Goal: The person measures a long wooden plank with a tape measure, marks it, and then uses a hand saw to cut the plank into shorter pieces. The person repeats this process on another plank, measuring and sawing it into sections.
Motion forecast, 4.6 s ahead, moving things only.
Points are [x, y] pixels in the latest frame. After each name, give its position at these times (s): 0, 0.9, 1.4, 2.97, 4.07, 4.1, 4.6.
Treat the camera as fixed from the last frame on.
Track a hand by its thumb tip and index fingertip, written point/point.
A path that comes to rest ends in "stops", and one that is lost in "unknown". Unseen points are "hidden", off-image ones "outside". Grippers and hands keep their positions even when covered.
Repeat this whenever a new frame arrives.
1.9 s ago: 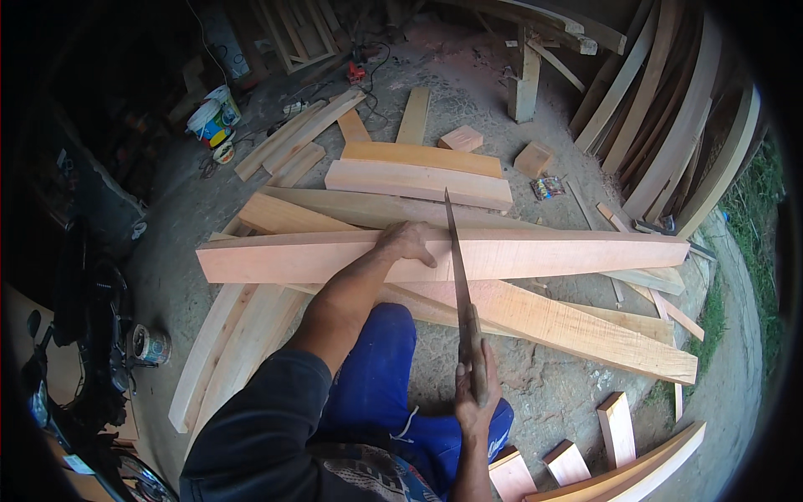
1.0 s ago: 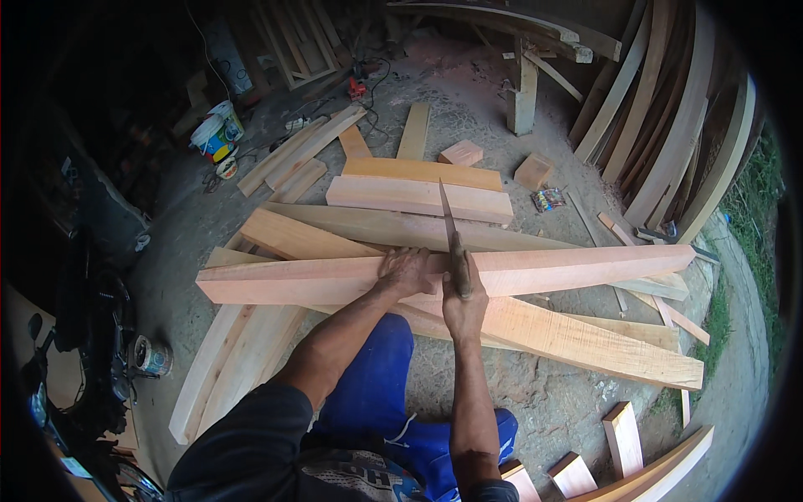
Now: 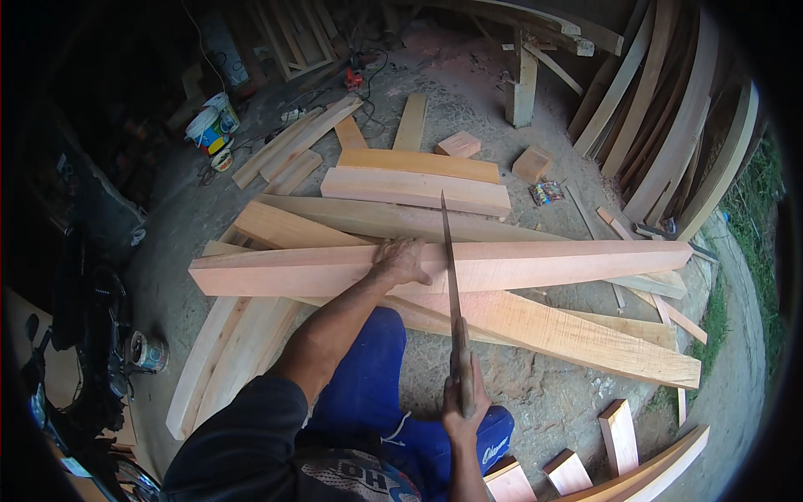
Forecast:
hand saw: [455, 307] [454, 343] [454, 302] [459, 240] [455, 257] [455, 279] [454, 238]
right hand: [453, 372]/[475, 346] [446, 412]/[470, 387] [448, 365]/[472, 337] [454, 294]/[472, 267] [451, 318]/[468, 292] [450, 345]/[468, 319] [451, 311]/[470, 284]

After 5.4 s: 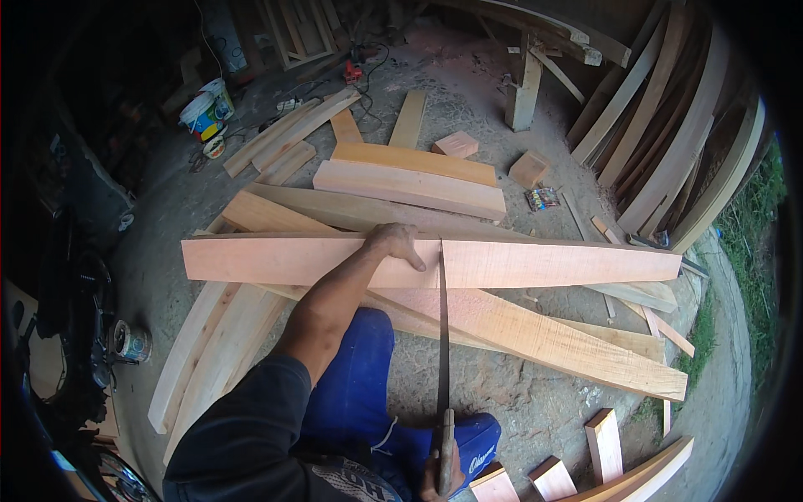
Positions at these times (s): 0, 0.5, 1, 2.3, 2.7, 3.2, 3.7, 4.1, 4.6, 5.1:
hand saw: [444, 370] [445, 364] [447, 351] [443, 336] [449, 368] [449, 322] [450, 281] [460, 251] [453, 285] [446, 360]
long pink curved plank: [477, 264] [476, 265] [478, 267] [478, 268] [480, 266] [482, 266] [483, 272] [503, 276] [488, 274] [556, 260]
left hand: [416, 274]/[411, 242] [419, 275]/[410, 244] [420, 275]/[411, 244] [423, 281]/[414, 244] [418, 275]/[408, 244] [420, 280]/[413, 245] [422, 289]/[415, 253] [432, 288]/[425, 249] [428, 288]/[422, 247] [419, 297]/[414, 263]
right hand: [433, 444]/[453, 421] [435, 429]/[456, 408] [436, 421]/[460, 396] [440, 399]/[459, 371] [435, 437]/[458, 410] [440, 393]/[459, 363] [444, 355]/[463, 324] [455, 306]/[465, 282] [450, 358]/[468, 330] [443, 426]/[466, 400]

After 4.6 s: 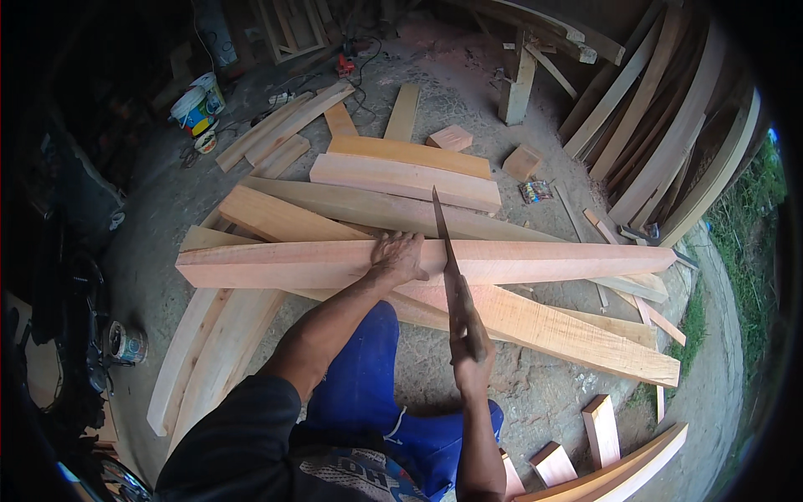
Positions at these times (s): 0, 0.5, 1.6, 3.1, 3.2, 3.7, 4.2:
hand saw: [453, 274] [448, 347] [539, 443] [539, 432] [541, 438] [535, 439] [534, 439]
long pink curved plank: [483, 262] [549, 247] [549, 247] [549, 247] [549, 247] [552, 245] [561, 250]
short pink wood piece: hidden [309, 271] [322, 245] [361, 216] [375, 189] [414, 180] [414, 180]
left hand: [426, 278]/[418, 238] [417, 287]/[411, 254] [403, 234]/[397, 200] [334, 249]/[359, 195] [352, 216]/[380, 164] [442, 240]/[422, 227] [451, 250]/[440, 248]
right hand: [453, 344]/[469, 317] [449, 412]/[470, 385] [501, 468]/[532, 463] [503, 446]/[526, 431] [487, 458]/[511, 444] [468, 469]/[488, 455] [464, 472]/[489, 451]

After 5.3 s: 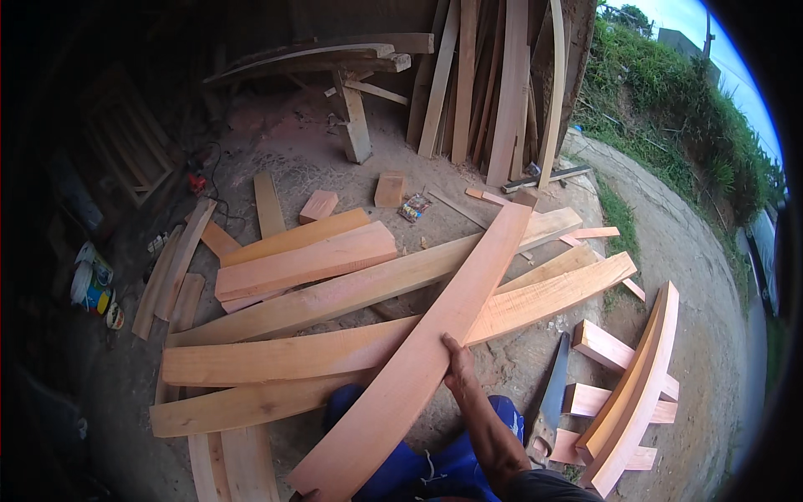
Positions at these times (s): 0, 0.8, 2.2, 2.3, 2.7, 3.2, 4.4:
long pink curved plank: [420, 358] [476, 385] [659, 389] [661, 393] [666, 406] stops
long orange-tan curved plank: [383, 341] [383, 341] [383, 341] [383, 341] [383, 341] [383, 341] [415, 340]
left hand: [314, 488]/[319, 478] [263, 424]/[263, 424] [558, 472]/[558, 462] [550, 466]/[553, 451] [405, 389]/[400, 377] [346, 375]/[345, 369] [296, 345]/[286, 344]
right hand: [444, 334]/[448, 330] [461, 384]/[461, 384] [618, 437]/[619, 428] [635, 446]/[635, 442] [583, 427]/[599, 415] [526, 435]/[542, 420] [526, 442]/[539, 427]

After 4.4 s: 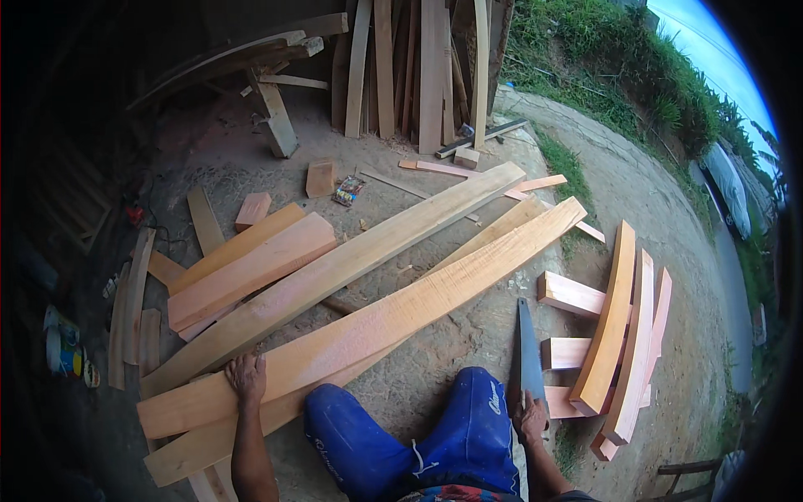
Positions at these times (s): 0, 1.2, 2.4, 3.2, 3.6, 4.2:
long orange-tan curved plank: [376, 326] [367, 340] [334, 329] [293, 345] [328, 322] [349, 305]
left hand: [260, 358]/[250, 359] [285, 438]/[270, 395] [272, 402]/[244, 384] [267, 376]/[244, 356] [262, 377]/[239, 357] [254, 379]/[231, 363]
right hand: [515, 406]/[524, 389] [390, 338]/[394, 338] [383, 357]/[395, 336] [427, 391]/[432, 374] [422, 401]/[425, 386] [409, 407]/[412, 394]

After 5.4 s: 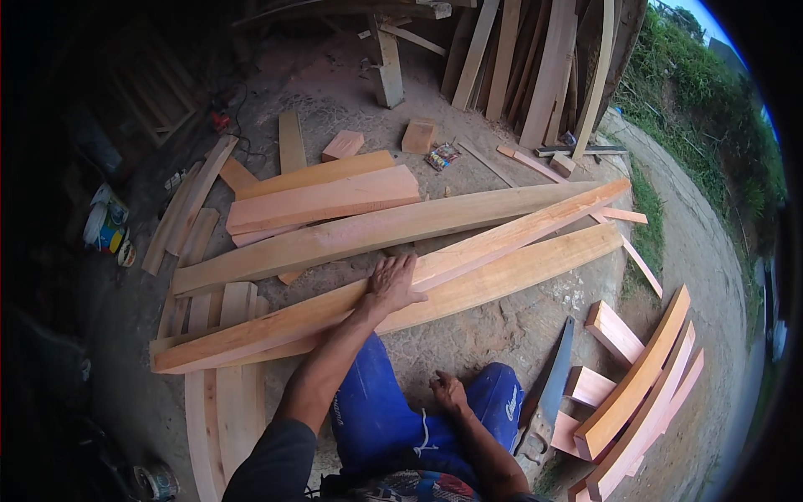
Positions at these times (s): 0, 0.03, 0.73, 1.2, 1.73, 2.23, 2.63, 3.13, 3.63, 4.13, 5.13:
long orange-tan curved plank: [401, 282] [402, 281] [386, 300] [326, 328] [287, 350] [294, 347] [304, 338] [334, 333] stops
tape measure: hidden hidden hidden hidden hidden hidden [435, 391] [438, 348] [412, 411] [429, 385] [318, 340]
left hand: [419, 299]/[406, 263] [427, 294]/[414, 261] [406, 311]/[397, 287] [345, 344]/[337, 317] [351, 336]/[334, 314] [346, 325]/[331, 310] [342, 320]/[326, 304] [429, 368]/[427, 346] [400, 410]/[400, 407] [314, 394]/[309, 397] [211, 363]/[212, 359]
right hand: [429, 381]/[437, 372] [430, 381]/[438, 372] [435, 373]/[444, 365] [421, 377]/[426, 365] [394, 399]/[391, 384] [406, 393]/[408, 376] [417, 391]/[426, 378] [436, 351]/[436, 341] [416, 423]/[390, 391] [444, 397]/[415, 374] [318, 356]/[302, 343]

